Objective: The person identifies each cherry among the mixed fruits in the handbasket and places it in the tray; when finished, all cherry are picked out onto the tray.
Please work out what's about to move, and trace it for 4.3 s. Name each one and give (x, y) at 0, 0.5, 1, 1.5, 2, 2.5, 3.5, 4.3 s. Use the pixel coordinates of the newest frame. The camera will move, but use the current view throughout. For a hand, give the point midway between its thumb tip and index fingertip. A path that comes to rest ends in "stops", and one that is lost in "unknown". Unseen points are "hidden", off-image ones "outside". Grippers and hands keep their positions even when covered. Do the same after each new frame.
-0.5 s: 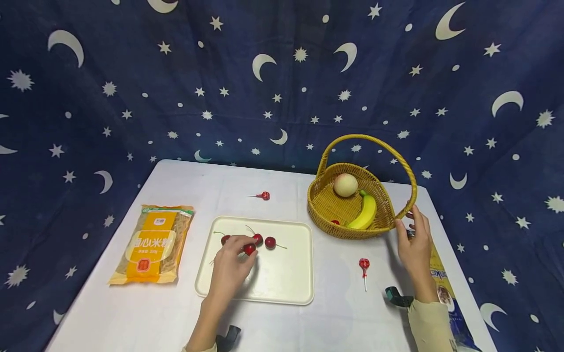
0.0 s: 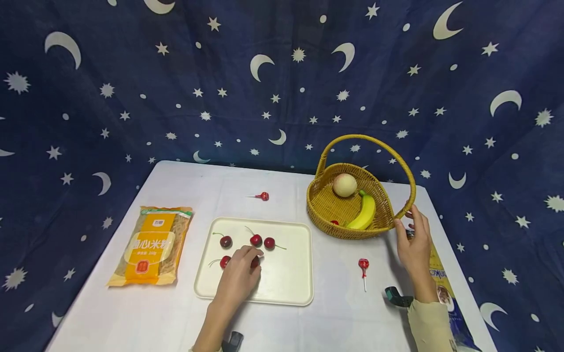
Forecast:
red cherry with stem: (334, 223) (334, 223) (334, 223) (334, 223) (334, 223) hidden hidden (346, 208)
left hand: (262, 264) (263, 255) (283, 240) (313, 219) (343, 208) (361, 204) (343, 222) (353, 214)

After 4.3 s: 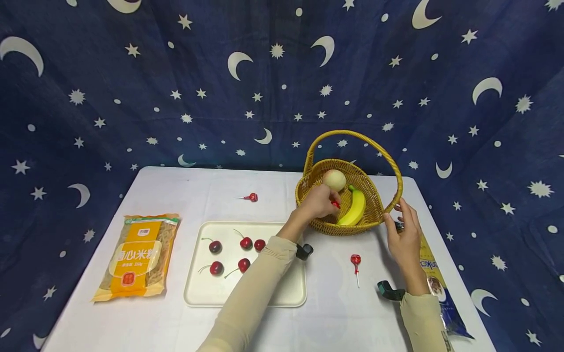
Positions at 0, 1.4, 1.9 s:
red cherry with stem: (335, 204) (270, 213) (247, 235)
left hand: (342, 210) (278, 216) (253, 237)

